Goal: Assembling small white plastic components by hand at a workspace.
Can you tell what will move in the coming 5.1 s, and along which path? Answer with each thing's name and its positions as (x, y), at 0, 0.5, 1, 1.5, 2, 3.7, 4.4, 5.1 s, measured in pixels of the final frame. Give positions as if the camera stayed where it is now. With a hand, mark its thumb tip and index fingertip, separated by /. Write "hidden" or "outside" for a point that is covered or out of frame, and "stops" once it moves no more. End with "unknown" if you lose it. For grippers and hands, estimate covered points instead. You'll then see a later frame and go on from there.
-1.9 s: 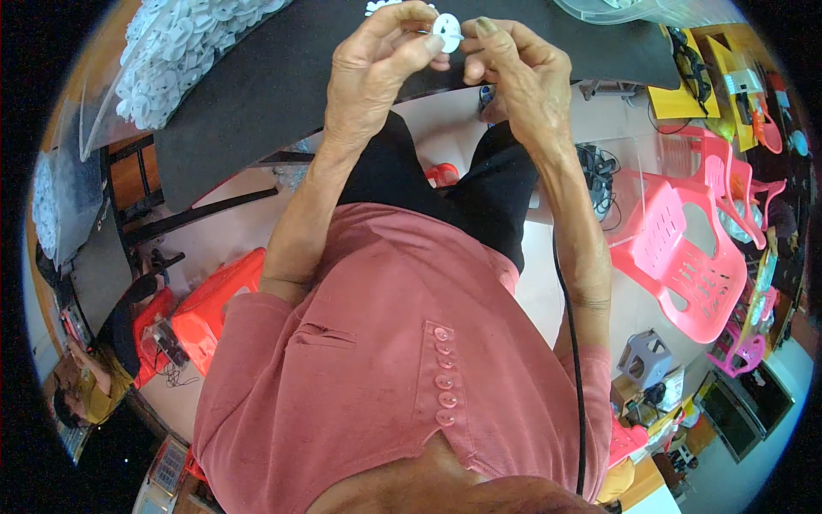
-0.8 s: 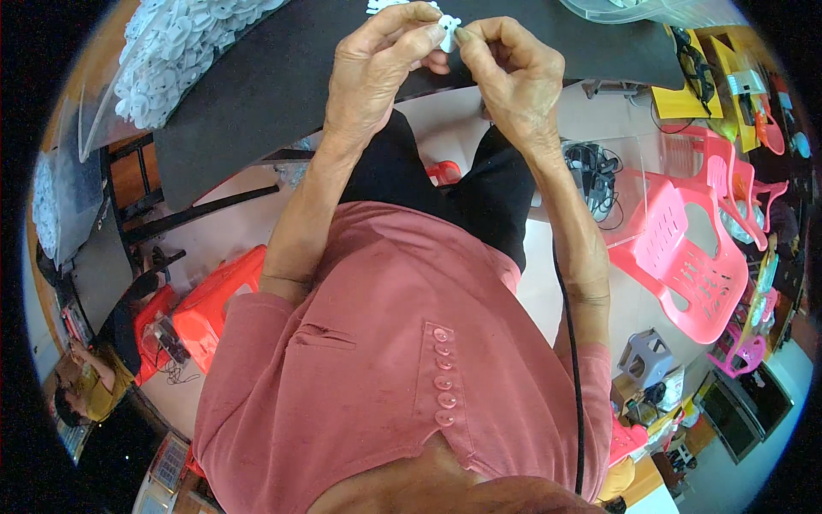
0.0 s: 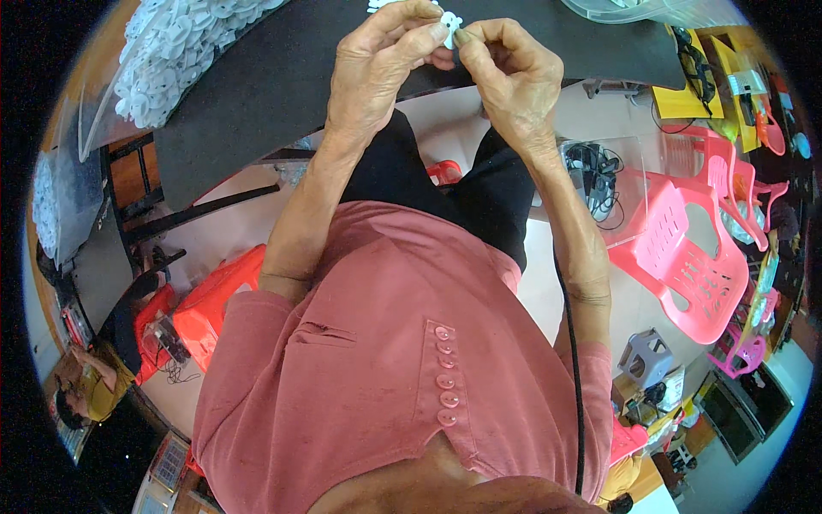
small white plastic pin: hidden hidden hidden hidden hidden (449, 20) (451, 22) (465, 42)
right hand: (461, 38)/(458, 38) (463, 37)/(460, 39) (462, 39)/(457, 42) (464, 34)/(460, 40) (465, 33)/(461, 45) (464, 25)/(460, 26) (469, 37)/(468, 25) (475, 94)/(473, 52)

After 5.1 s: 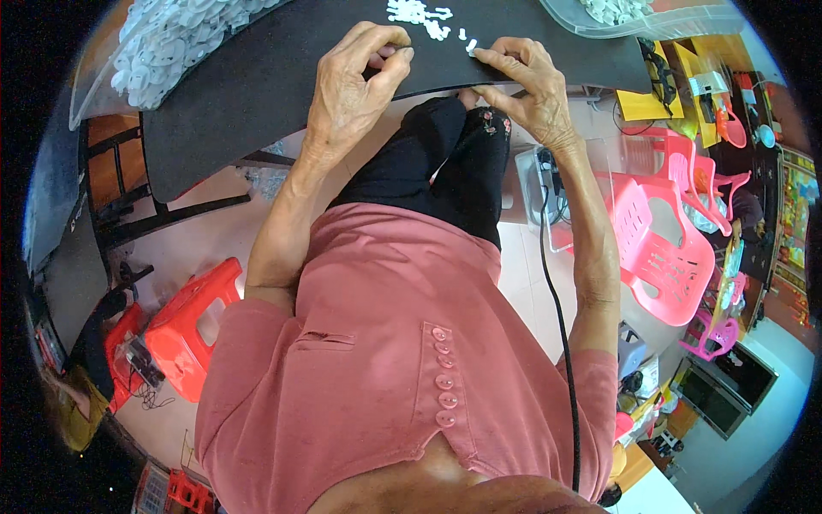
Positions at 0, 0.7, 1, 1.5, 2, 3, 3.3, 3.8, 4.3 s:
small white plastic pin: (471, 48) (478, 50) (481, 50) (480, 53) (485, 74) hidden hidden hidden (479, 39)
handful of white plastic discs: hidden hidden hidden hidden hidden outside (590, 9) outside outside
left hand: (409, 57)/(405, 42) (479, 56)/(488, 43) (458, 33)/(462, 15) (440, 70)/(448, 56) (441, 67)/(447, 54) outside (641, 23)/(651, 9) (585, 7)/outside outside
right hand: (476, 95)/(478, 57) (466, 96)/(472, 58) (482, 89)/(487, 55) (487, 90)/(488, 55) (489, 81)/(492, 74) (487, 52)/(487, 44) stops

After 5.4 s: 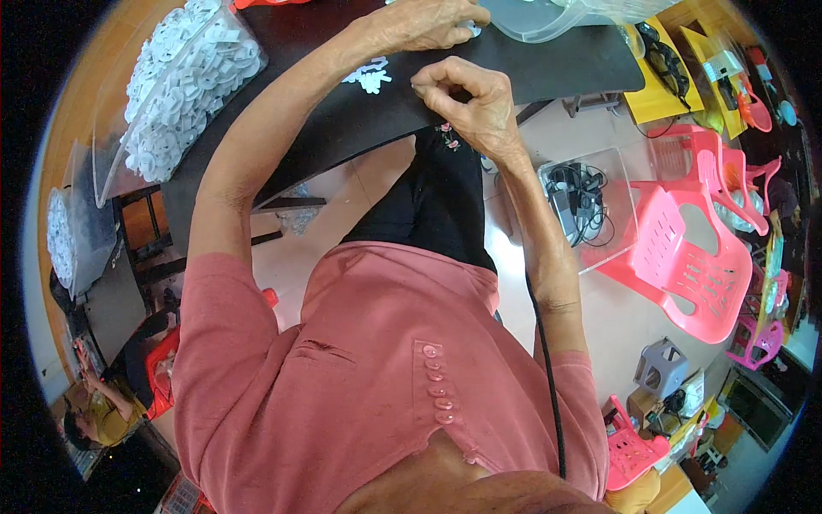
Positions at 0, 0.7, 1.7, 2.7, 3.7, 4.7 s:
white round plastic disc: hidden (407, 35) (404, 76) (412, 80) stops
small white plastic pin: hidden (435, 68) (425, 81) (421, 81) hidden hidden
handful of white plastic discs: (469, 27) (416, 12) stops
left hand: (468, 35)/(476, 25) (378, 35)/(390, 22) (380, 77)/(390, 63) (395, 87)/(399, 71) (399, 88)/(404, 72) (401, 88)/(405, 76)
right hand: (423, 92)/(418, 85) (442, 73)/(439, 60) (437, 81)/(432, 66) (428, 82)/(425, 75) (430, 85)/(431, 84) (433, 86)/(431, 87)

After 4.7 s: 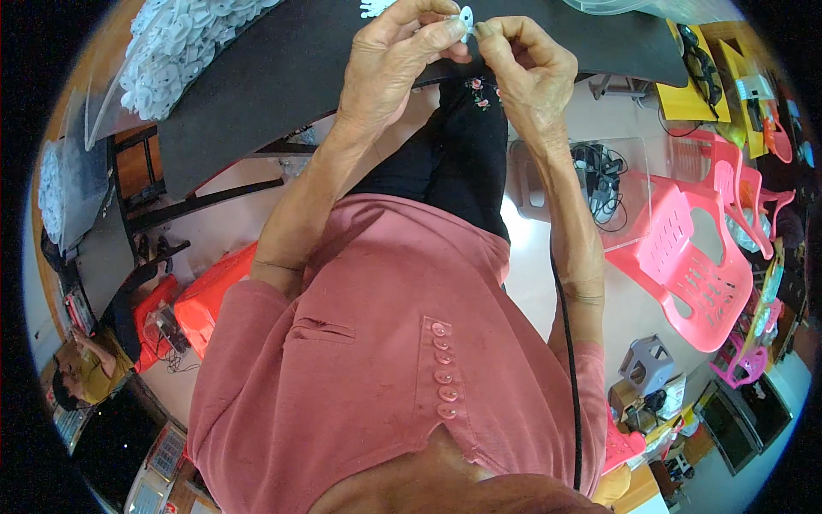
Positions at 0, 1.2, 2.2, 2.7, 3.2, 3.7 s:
right hand: (482, 32)/(479, 34) (474, 35)/(473, 33) (475, 20)/(470, 29) outside outside outside

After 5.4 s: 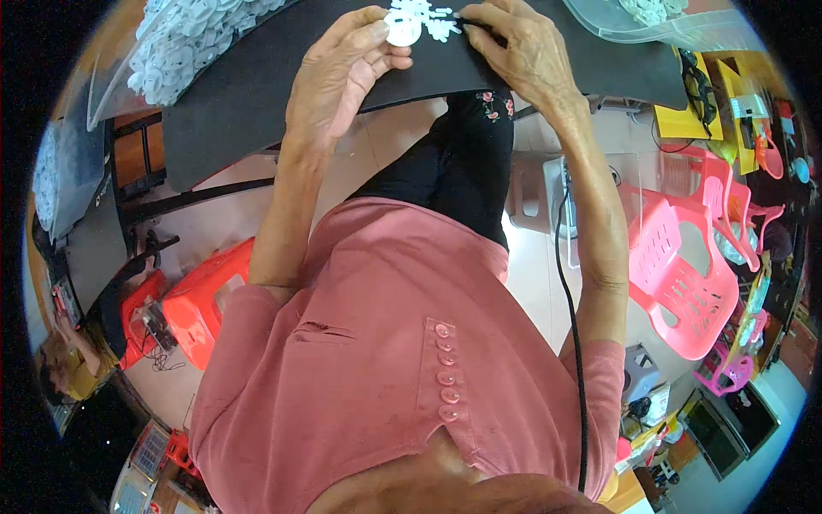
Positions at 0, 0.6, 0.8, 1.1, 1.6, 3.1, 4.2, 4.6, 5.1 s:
white round plastic disc: (402, 28) (434, 32) (439, 35) (442, 36) (444, 37) stops
small white plastic pin: (456, 17) (481, 49) (488, 48) hidden hidden hidden hidden hidden hidden
left hand: (366, 29)/(380, 18) (402, 29)/(415, 18) (407, 33)/(421, 21) (410, 33)/(423, 22) (415, 33)/(427, 23) (429, 43)/(431, 26) (428, 37)/(430, 30) (428, 38)/(432, 35) (430, 37)/(432, 37)
right hand: (477, 28)/(472, 17) (494, 63)/(498, 47) (503, 67)/(508, 51) (476, 97)/(483, 60) (491, 96)/(488, 86) (469, 44)/(468, 35) (467, 43)/(462, 39) stops

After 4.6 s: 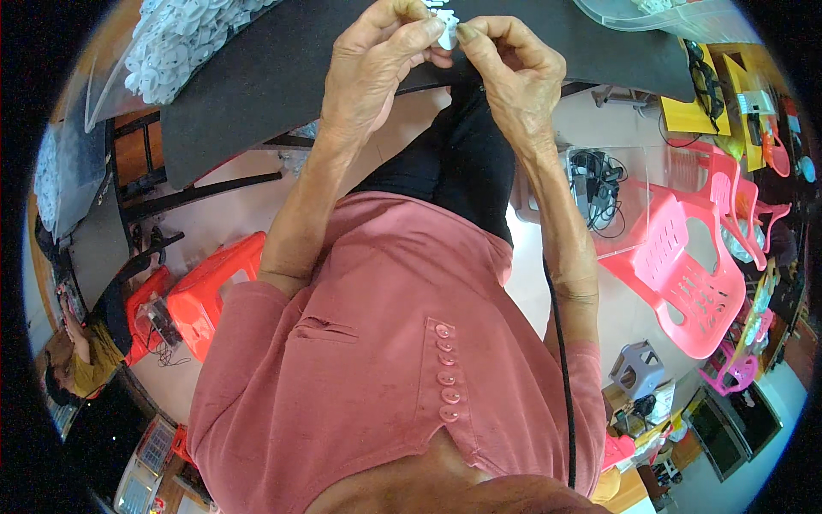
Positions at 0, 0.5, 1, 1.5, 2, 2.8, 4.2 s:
left hand: (423, 27)/(428, 24) (425, 26)/(427, 26) (423, 21)/(427, 20) (428, 22)/(434, 22) (433, 22)/(437, 25) (416, 14)/(422, 15) (378, 37)/(379, 18)
right hand: (464, 36)/(463, 30) (463, 34)/(462, 31) (482, 23)/(472, 30) (466, 35)/(463, 34) (468, 34)/(461, 34) (486, 22)/(470, 31) outside/(493, 12)

